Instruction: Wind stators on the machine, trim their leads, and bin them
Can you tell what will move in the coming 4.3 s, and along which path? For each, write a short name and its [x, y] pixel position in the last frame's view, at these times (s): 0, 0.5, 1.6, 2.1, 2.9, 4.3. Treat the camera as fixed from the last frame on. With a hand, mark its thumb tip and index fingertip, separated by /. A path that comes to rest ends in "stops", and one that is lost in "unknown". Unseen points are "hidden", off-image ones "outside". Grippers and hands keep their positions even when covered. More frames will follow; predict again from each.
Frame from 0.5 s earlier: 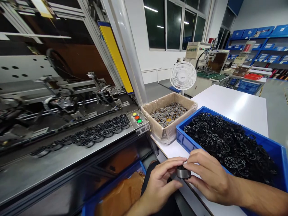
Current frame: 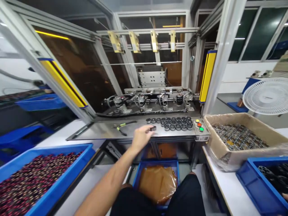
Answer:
metal stator with black end caps: [152, 129] [144, 122] [152, 124] stops
silver metal stator core: hidden hidden hidden [271, 202] outside [257, 202]
black plastic end cap: hidden hidden hidden outside outside [250, 197]
left hand: [157, 131]/[156, 129] [146, 121]/[144, 122] unknown

